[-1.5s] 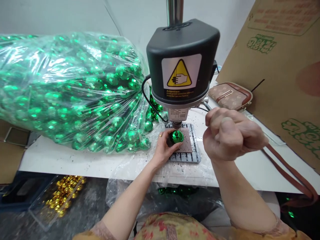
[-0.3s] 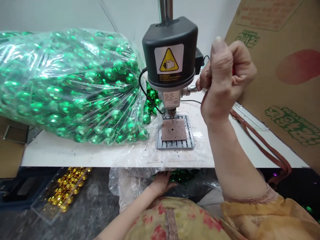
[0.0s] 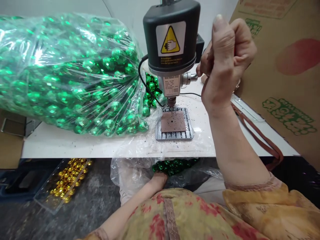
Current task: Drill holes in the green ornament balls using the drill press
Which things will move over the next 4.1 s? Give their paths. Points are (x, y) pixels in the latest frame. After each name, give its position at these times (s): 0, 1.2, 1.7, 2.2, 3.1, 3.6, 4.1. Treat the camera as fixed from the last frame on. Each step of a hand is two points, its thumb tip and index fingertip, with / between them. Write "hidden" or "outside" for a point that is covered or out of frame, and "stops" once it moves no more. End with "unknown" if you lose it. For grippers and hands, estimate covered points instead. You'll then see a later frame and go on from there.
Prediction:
drill press lever with red knob: (205, 67) (211, 41) stops
open clear plastic bag with some green balls: (165, 170) (167, 170) (169, 169) (173, 177) (182, 199) (188, 182) (187, 173)
left hand: (164, 182)/(166, 181) (165, 182)/(167, 182) (165, 184)/(167, 182) (168, 179)/(167, 182) (158, 213)/(151, 209) (157, 209)/(163, 178) (186, 193)/(175, 196)
right hand: (224, 20)/(225, 51) (206, 151)/(204, 149) unknown

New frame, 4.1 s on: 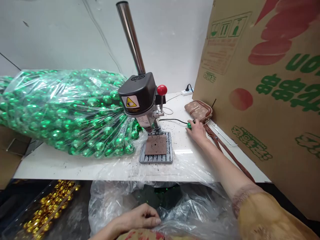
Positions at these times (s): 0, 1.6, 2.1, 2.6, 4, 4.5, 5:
drill press lever with red knob: (162, 97) (163, 98) hidden hidden (153, 120) (157, 122) (161, 122)
green ornament ball: (190, 125) (145, 141) (152, 141) (158, 143) stops
open clear plastic bag with some green balls: (162, 200) (147, 197) stops
left hand: (161, 225)/(152, 231) (140, 138)/(144, 138) (153, 142)/(152, 135) (159, 147)/(156, 137) stops
right hand: (184, 125)/(188, 121) (160, 74)/(163, 82) unknown

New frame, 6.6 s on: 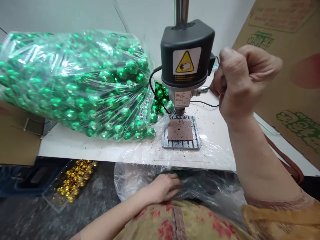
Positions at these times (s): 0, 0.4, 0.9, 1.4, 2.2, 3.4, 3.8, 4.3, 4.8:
drill press lever with red knob: (214, 85) (213, 84) (214, 83) (215, 84) (219, 82) (220, 83) (218, 82) (213, 89) (212, 92)
green ornament ball: (153, 118) (155, 112) (157, 106) (164, 120) (169, 123) (179, 125) stops
left hand: (179, 188)/(183, 183) (159, 116)/(164, 112) (160, 113)/(162, 104) (164, 121)/(161, 113) (168, 120)/(166, 116) (182, 130)/(176, 120) stops
right hand: (220, 47)/(229, 83) (221, 47)/(227, 86) (224, 51)/(227, 88) (223, 48)/(226, 88) (226, 45)/(230, 87) (228, 44)/(231, 87) (225, 49)/(234, 87) (221, 77)/(227, 107) (220, 85)/(225, 112)

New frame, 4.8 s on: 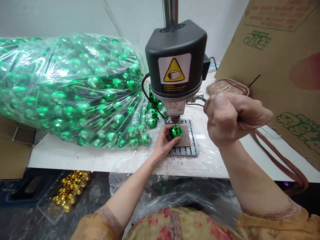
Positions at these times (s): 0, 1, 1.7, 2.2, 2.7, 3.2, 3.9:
drill press lever with red knob: (208, 103) (207, 106) (212, 94) (210, 93) (214, 94) (215, 93) (216, 93)
green ornament ball: (177, 132) (177, 132) (185, 195) hidden hidden hidden hidden
green ornament ball: (152, 123) (152, 123) (152, 123) (152, 122) (151, 121) (169, 133) (178, 132)
left hand: (181, 136)/(174, 126) (181, 137)/(174, 127) (185, 204)/(194, 206) (156, 127)/(162, 124) (153, 121)/(148, 115) (167, 129)/(162, 125) (179, 135)/(174, 126)
right hand: (217, 96)/(224, 124) (209, 107)/(222, 130) (217, 45)/(232, 85) (215, 43)/(230, 87) (221, 44)/(229, 90) stops

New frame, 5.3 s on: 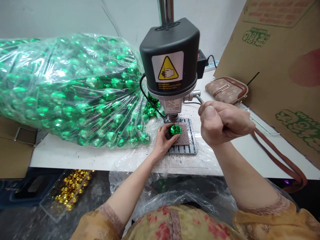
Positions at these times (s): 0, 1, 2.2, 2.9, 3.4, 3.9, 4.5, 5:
drill press lever with red knob: (204, 105) (208, 93) (206, 93) (210, 93) (210, 93) (209, 94) (206, 100) (205, 103)
green ornament ball: (175, 131) (183, 188) hidden hidden hidden hidden hidden hidden
green ornament ball: hidden hidden (151, 119) (170, 127) (174, 129) stops
left hand: (180, 133)/(174, 124) (182, 190)/(194, 192) (152, 118)/(149, 113) (174, 131)/(167, 122) (179, 135)/(172, 124) stops
right hand: (203, 109)/(219, 129) (213, 49)/(227, 91) (214, 61)/(223, 98) (216, 61)/(221, 99) (214, 60)/(223, 101) (214, 71)/(222, 105) (212, 92)/(220, 119) (206, 104)/(218, 126)

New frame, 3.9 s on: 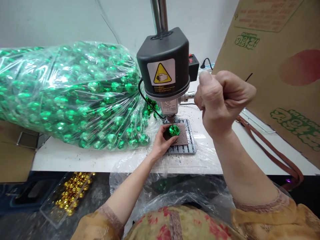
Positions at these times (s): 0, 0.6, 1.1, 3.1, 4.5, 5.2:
drill press lever with red knob: (199, 95) (198, 100) (198, 103) (198, 93) (202, 92) (200, 95)
green ornament ball: hidden hidden hidden (151, 116) (171, 130) (174, 131)
left hand: (179, 135)/(172, 126) (179, 136)/(172, 126) (179, 136)/(172, 126) (153, 115)/(151, 109) (175, 134)/(170, 123) (179, 136)/(172, 125)
right hand: (201, 74)/(213, 104) (203, 93)/(212, 117) (199, 104)/(211, 125) (203, 58)/(212, 95) (201, 55)/(211, 96) (204, 76)/(210, 109)

